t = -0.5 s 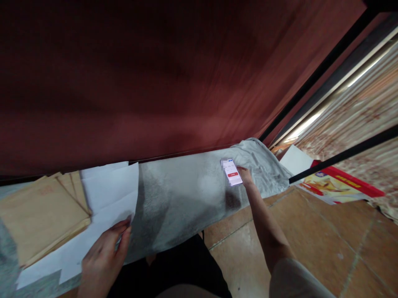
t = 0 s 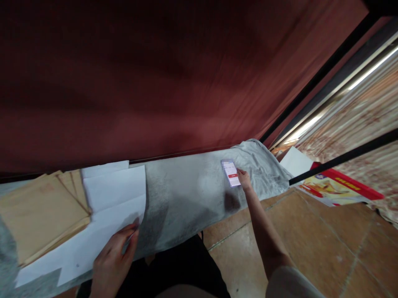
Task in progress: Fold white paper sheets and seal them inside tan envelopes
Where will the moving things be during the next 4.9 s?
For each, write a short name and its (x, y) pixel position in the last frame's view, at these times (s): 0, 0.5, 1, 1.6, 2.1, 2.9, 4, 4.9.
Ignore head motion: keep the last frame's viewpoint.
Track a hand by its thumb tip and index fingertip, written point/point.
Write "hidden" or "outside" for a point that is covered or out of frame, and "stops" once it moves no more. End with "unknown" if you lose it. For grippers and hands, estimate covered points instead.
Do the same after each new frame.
white paper sheet: (113, 207) (118, 206) (153, 206) (176, 196) (179, 197) (173, 198) stops
left hand: (138, 237)/(137, 232) (140, 239)/(147, 232) (175, 236)/(182, 230) (170, 228)/(170, 212) (178, 228)/(178, 210) (170, 203)/(171, 192) (166, 180)/(165, 170) (169, 217)/(168, 202)

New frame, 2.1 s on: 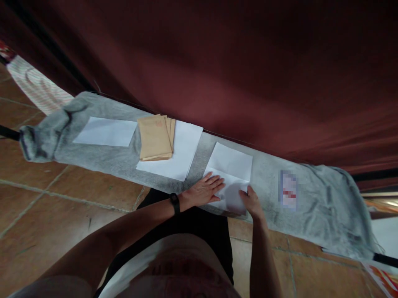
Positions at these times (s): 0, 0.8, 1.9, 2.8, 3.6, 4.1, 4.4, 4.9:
white paper sheet: (230, 176) (226, 174) (221, 176) (226, 176) (226, 177) (224, 177) (232, 157) (228, 157)
left hand: (220, 199)/(225, 186) (221, 177)/(225, 168) (224, 157)/(226, 149) (217, 187)/(219, 175) (209, 170)/(208, 168) (213, 170)/(206, 170) (216, 152)/(208, 153) (210, 161)/(201, 166)
right hand: (241, 191)/(239, 190) (240, 176)/(245, 164) (227, 157)/(230, 151) (224, 189)/(230, 178) (246, 184)/(246, 179) (244, 180)/(244, 187) (258, 165)/(258, 170) (249, 175)/(248, 179)

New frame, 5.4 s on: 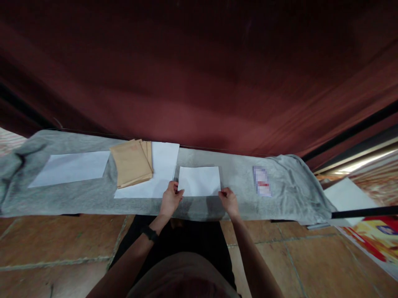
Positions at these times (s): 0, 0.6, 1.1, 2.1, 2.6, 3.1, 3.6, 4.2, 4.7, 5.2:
left hand: (183, 190)/(179, 186) (180, 191)/(182, 184) (203, 185)/(202, 175) (189, 181)/(191, 170) (194, 180)/(192, 170) (202, 187)/(204, 176) (194, 184)/(191, 173) (192, 183)/(191, 173) (204, 182)/(204, 172) (192, 178)/(188, 168)
right hand: (220, 193)/(220, 195) (203, 186)/(201, 178) (205, 186)/(203, 175) (191, 178)/(192, 170) (204, 180)/(207, 171) (205, 182)/(205, 173) (209, 181)/(214, 172) (195, 190)/(197, 180) (206, 190)/(209, 179) (203, 184)/(205, 175)

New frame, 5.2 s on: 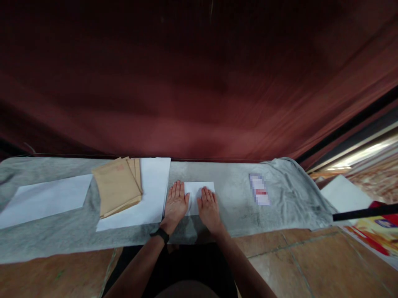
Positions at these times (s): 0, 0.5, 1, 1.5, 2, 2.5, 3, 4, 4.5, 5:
white paper sheet: (193, 198) (192, 198) (196, 198) (194, 198) (194, 198) (194, 199) (193, 197) (193, 198) (193, 200) (201, 186)
left hand: (187, 195)/(182, 184) (187, 195)/(182, 184) (188, 200)/(182, 189) (194, 215)/(195, 201) (188, 218)/(186, 203) (185, 218)/(181, 204) (197, 203)/(199, 191) (180, 203)/(174, 193) (178, 206)/(175, 204) (177, 196)/(180, 197)
right hand: (199, 200)/(201, 190) (199, 193)/(202, 182) (208, 194)/(212, 184) (197, 203)/(198, 191) (196, 212)/(200, 198) (209, 212)/(214, 199) (199, 201)/(199, 191) (204, 199)/(206, 189) (194, 221)/(191, 203) (206, 201)/(199, 190)

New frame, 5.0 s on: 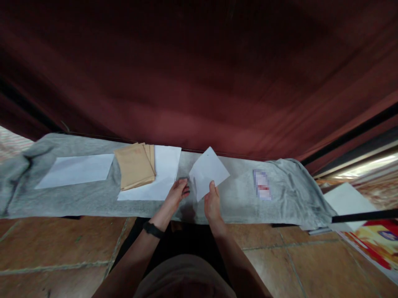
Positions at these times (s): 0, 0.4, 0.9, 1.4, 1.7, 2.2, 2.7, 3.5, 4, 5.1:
white paper sheet: (208, 172) (203, 186) (199, 185) stops
left hand: (186, 178)/(188, 181) (189, 188)/(185, 172) (193, 188)/(197, 178) (197, 185)/(193, 174) (195, 185)/(189, 174) (192, 185)/(191, 174) (195, 184)/(192, 174) (195, 184)/(190, 174) (194, 186)/(189, 175) (198, 202)/(198, 191)
right hand: (212, 184)/(206, 176) (217, 195)/(218, 189) (203, 190)/(202, 181) (207, 185)/(211, 176) (213, 185)/(218, 177) (196, 185)/(198, 177) (208, 188)/(212, 179) (210, 189)/(216, 179) (208, 191)/(211, 181) (218, 188)/(218, 186)

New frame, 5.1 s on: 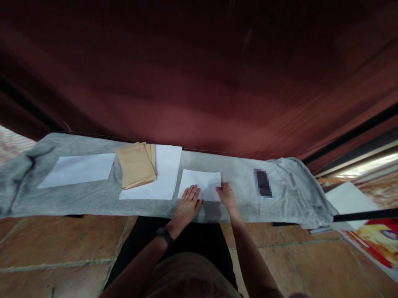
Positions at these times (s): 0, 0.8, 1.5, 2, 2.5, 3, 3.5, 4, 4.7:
white paper sheet: (200, 185) (206, 198) (199, 187) stops
left hand: (199, 201)/(199, 190) (197, 210)/(211, 206) (188, 194)/(188, 197) (187, 194)/(184, 180) (193, 196)/(198, 185) (196, 194)/(193, 182) (191, 196)/(188, 184) (198, 210)/(202, 196) (194, 209)/(190, 196)
right hand: (219, 188)/(219, 186) (224, 204)/(223, 193) (214, 193)/(212, 194) (214, 191)/(212, 186) (200, 189)/(196, 182) (200, 190)/(201, 180) (210, 191)/(212, 181) (198, 201)/(195, 190) (207, 205)/(209, 192)

